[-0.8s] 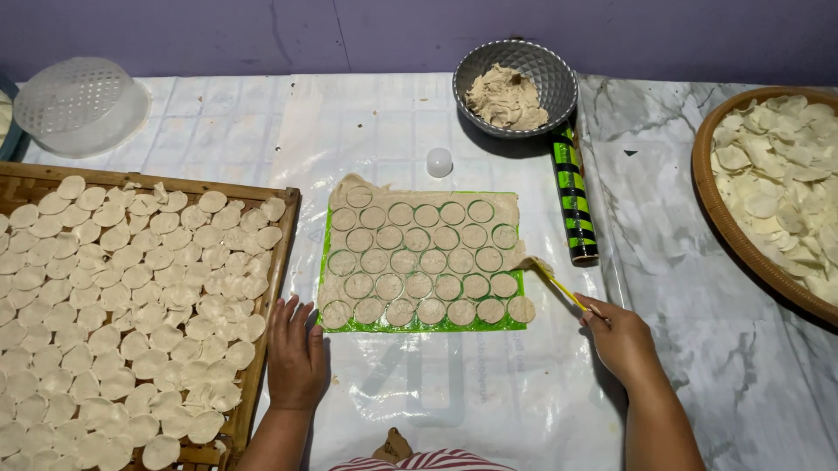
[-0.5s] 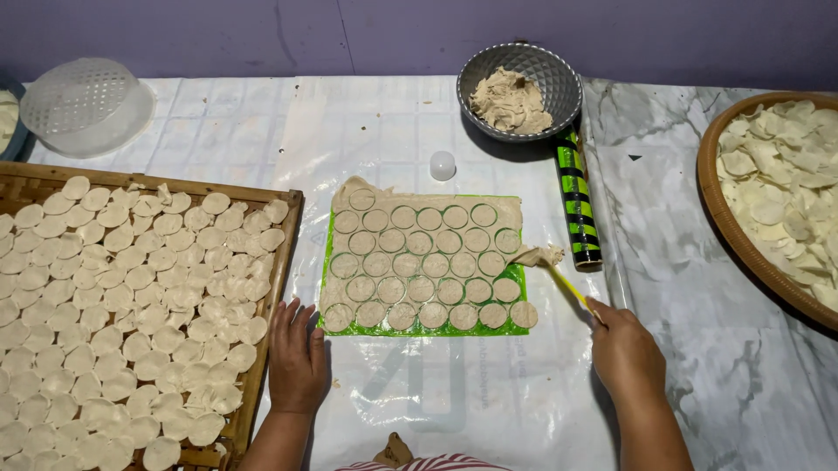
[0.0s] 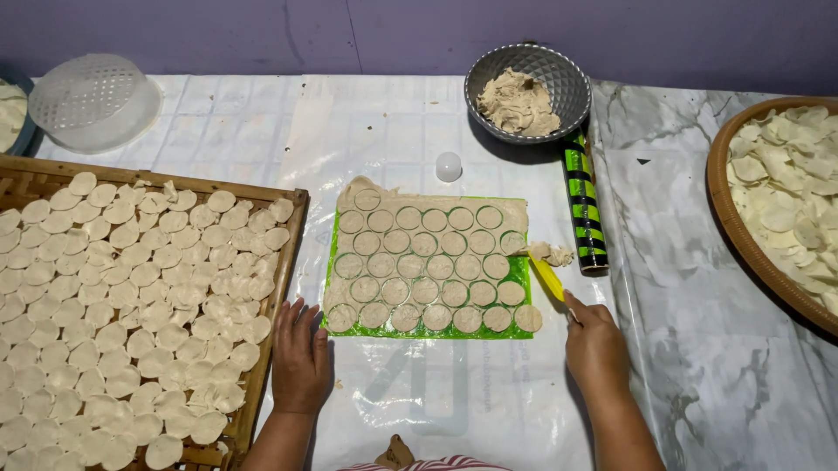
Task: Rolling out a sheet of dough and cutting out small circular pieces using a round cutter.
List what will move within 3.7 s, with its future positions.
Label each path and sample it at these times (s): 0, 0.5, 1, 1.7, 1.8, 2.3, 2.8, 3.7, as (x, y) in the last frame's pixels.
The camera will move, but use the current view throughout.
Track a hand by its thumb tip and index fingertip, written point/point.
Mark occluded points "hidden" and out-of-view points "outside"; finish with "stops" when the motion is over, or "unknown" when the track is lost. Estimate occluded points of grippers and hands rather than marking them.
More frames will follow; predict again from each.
yellow spatula: (551, 283) (552, 248) (559, 261) (539, 217) (545, 207) (567, 240) (531, 231) (554, 361)
scrap lump of beige dough: (550, 254) (547, 232) (548, 231) (535, 230) (537, 228) (540, 224) (527, 212) (526, 214)
right hand: (573, 317)/(565, 294) (574, 276)/(566, 257) (588, 295)/(574, 272) (568, 241)/(555, 224) (566, 234)/(561, 218) (578, 276)/(581, 261) (556, 270)/(542, 239) (582, 414)/(573, 372)

